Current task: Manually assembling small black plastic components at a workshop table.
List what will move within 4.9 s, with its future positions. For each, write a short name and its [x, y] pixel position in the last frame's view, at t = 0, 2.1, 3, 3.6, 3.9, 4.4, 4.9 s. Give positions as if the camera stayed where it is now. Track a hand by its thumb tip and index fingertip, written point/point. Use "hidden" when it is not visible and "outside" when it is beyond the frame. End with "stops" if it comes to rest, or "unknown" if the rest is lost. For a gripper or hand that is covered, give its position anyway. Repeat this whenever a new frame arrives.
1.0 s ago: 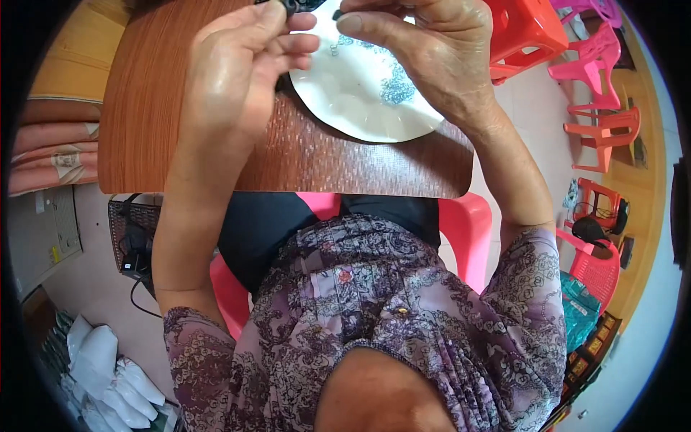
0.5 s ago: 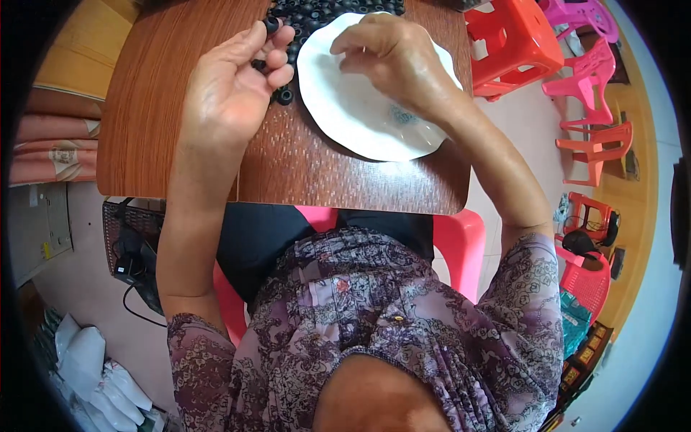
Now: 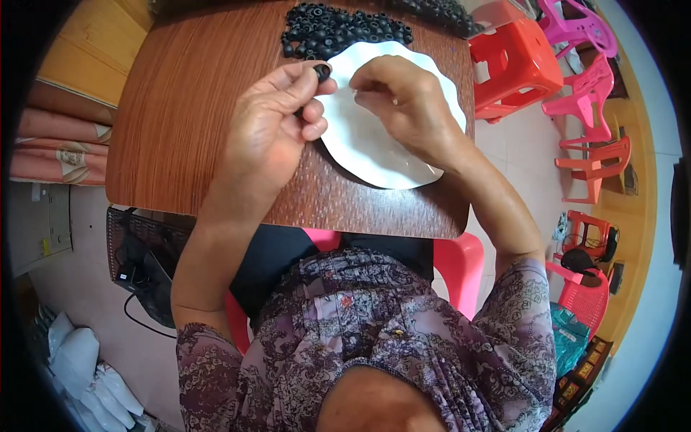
black round plastic shell: [322, 72] [352, 62] [349, 63] [353, 76] [367, 94] [375, 103] [384, 111]
small black plastic plunger: hidden [354, 108] [360, 114] [396, 83] [386, 91] [392, 99] [394, 100]
left hand: [306, 69]/[322, 67] [328, 62]/[371, 60] [328, 65]/[371, 56] [333, 76]/[353, 71] [351, 91]/[366, 82] [359, 101]/[375, 94] [375, 113]/[383, 100]
right hand: [370, 96]/[363, 89] [404, 179]/[397, 167] [374, 120]/[362, 104] [400, 89]/[402, 72] [388, 99]/[387, 76] [397, 111]/[399, 91] [403, 108]/[395, 93]

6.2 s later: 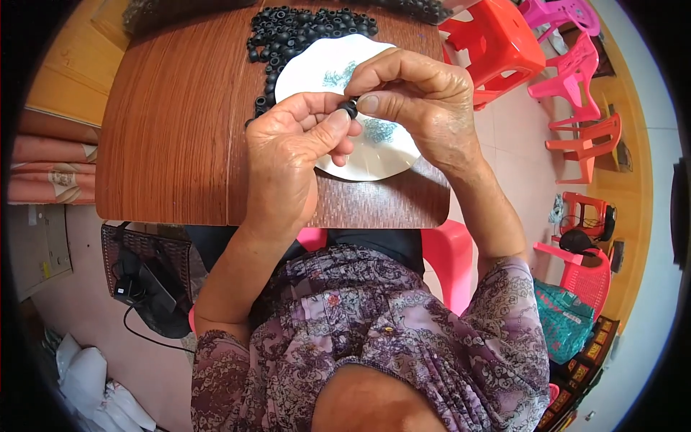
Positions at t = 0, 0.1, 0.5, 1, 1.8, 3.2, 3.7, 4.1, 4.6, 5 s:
black round plastic shell: [348, 109] [348, 109] [345, 105] [346, 93] [341, 81] [341, 89] hidden hidden hidden hidden
small black plastic plunger: [354, 100] [354, 100] [351, 97] [346, 84] hidden hidden hidden hidden hidden hidden
left hand: [342, 111]/[346, 104] [342, 111]/[346, 104] [342, 107]/[346, 100] [337, 91]/[347, 87] [333, 80]/[339, 73] [334, 91]/[347, 90] [268, 4]/[264, 3] unknown
right hand: [361, 101]/[358, 87] [360, 102]/[358, 87] [360, 105]/[355, 88] [345, 108]/[348, 73] [334, 100]/[339, 66] [330, 100]/[340, 75] [336, 109]/[348, 28] [368, 96]/[360, 76] [361, 105]/[353, 89] [352, 111]/[344, 93]

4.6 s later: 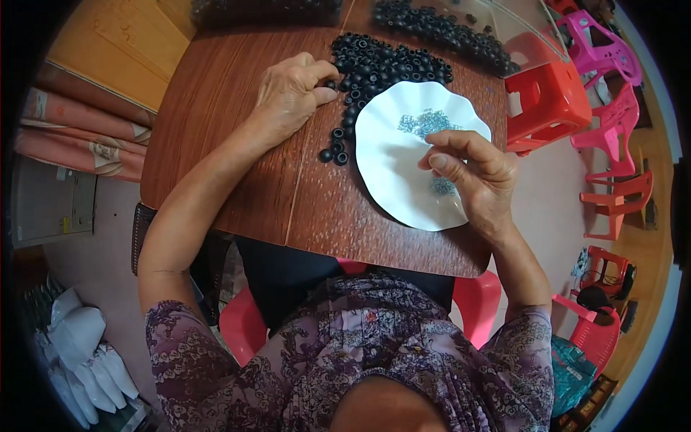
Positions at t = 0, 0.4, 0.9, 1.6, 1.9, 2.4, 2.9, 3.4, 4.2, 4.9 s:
black round plastic shell: [329, 84] [333, 100] [384, 150] [382, 149] [375, 149] [324, 123] [295, 104] [311, 113] [327, 128] [411, 146]
left hand: [329, 91]/[335, 76] [331, 102]/[336, 91] [367, 143]/[376, 122] [377, 154]/[383, 134] [370, 149]/[378, 138] [320, 124]/[324, 120] [291, 106]/[298, 99] [304, 114]/[313, 108] [318, 129]/[330, 121] [413, 156]/[414, 136]
right hand: [435, 158]/[431, 141] [427, 162]/[423, 144] [391, 165]/[395, 138] [396, 151]/[402, 145] [390, 146]/[394, 139] [369, 77]/[359, 68] [341, 66]/[334, 63] [420, 129]/[407, 115] [419, 144]/[414, 138] [423, 154]/[421, 154]

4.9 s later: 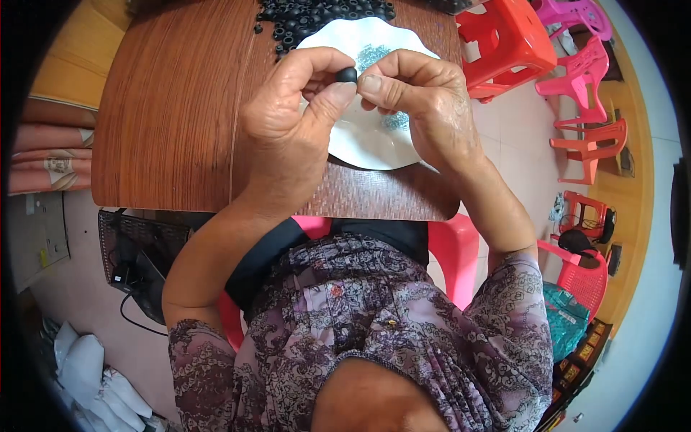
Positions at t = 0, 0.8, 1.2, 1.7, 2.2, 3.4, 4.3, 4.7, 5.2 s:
black round plastic shell: [347, 76] [342, 69] [348, 75] [344, 79] hidden [287, 61] [369, 91] [373, 85] [377, 85]
small black plastic plunger: [258, 28] [258, 28] [258, 28] [258, 28] [258, 28] [310, 51] [377, 86] [382, 79] [386, 77]
small metal spring: [358, 84] [358, 96] [377, 82] [356, 77] hidden [288, 61] hidden hidden hidden
left hand: [351, 87]/[349, 65] [347, 75]/[346, 67] [350, 80]/[353, 70] [339, 83]/[342, 68] [293, 65]/[304, 58] [275, 65]/[289, 53] [368, 94]/[370, 78] [368, 90]/[369, 80] [371, 89]/[376, 80]
right hand: [363, 84]/[362, 87] [367, 102]/[374, 90] [384, 95]/[385, 78] [366, 86]/[369, 70] [326, 91]/[309, 56] [317, 46]/[312, 39] [394, 88]/[388, 77] [391, 83]/[390, 70] [395, 86]/[389, 71]

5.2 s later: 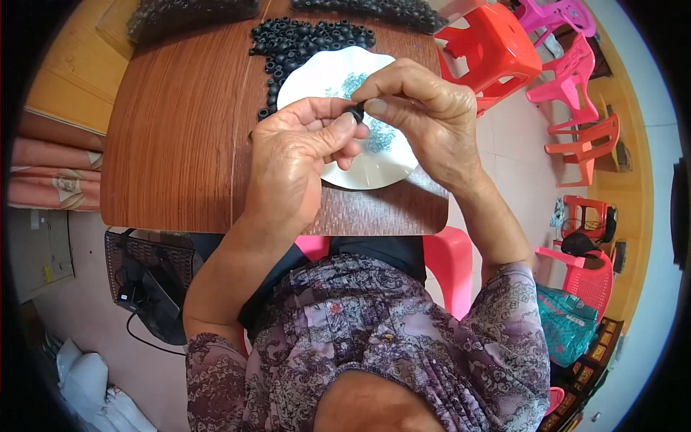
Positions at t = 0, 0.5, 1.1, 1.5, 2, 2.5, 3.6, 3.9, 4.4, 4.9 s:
black round plastic shell: hidden hidden hidden hidden hidden hidden [243, 79] [246, 82] [250, 96] [298, 115]
left hand: [349, 117]/[355, 108] [348, 108]/[358, 107] [348, 101]/[356, 97] [251, 20]/[252, 12] outside [275, 155]/[256, 120] [234, 84]/[242, 61] [243, 85]/[249, 70] [248, 101]/[254, 89] [286, 117]/[303, 106]
right hand: [372, 112]/[363, 100] [364, 121]/[365, 92] [358, 109]/[355, 86] [355, 94]/[348, 47] [380, 86]/[370, 72] [370, 109]/[361, 95] [380, 118]/[374, 108] [381, 119]/[373, 110] [345, 116]/[337, 100] [316, 122]/[304, 105]

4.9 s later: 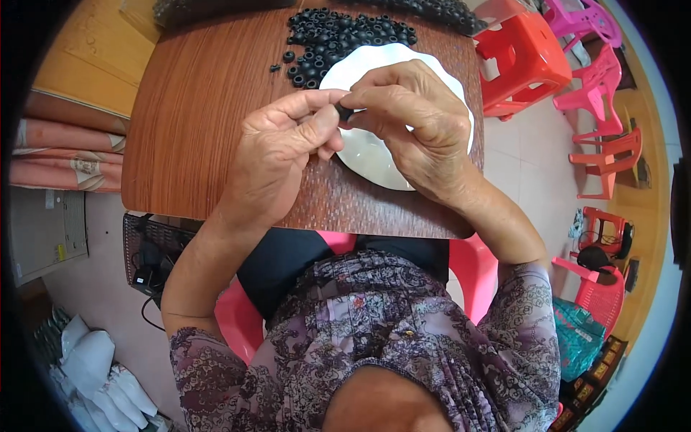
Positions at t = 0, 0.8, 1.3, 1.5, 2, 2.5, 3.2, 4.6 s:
black round plastic shell: [343, 110] [345, 123] [309, 119] [305, 126] [321, 129] [316, 126] [293, 114] [257, 108]
small metal spring: hidden hidden hidden hidden [343, 119] [320, 124] [294, 111] [259, 107]
left hand: [331, 111]/[346, 100] [334, 123]/[347, 115] [301, 116]/[316, 115] [298, 125]/[311, 122] [315, 132]/[324, 123] [313, 128]/[317, 116] [280, 113]/[297, 108] [246, 109]/[261, 106]
right hand: [361, 119]/[352, 100] [361, 128]/[355, 112] [386, 124]/[374, 116] [384, 128]/[371, 124] [359, 122]/[356, 108] [339, 125]/[340, 112] [317, 111]/[299, 100] [285, 75]/[273, 67]

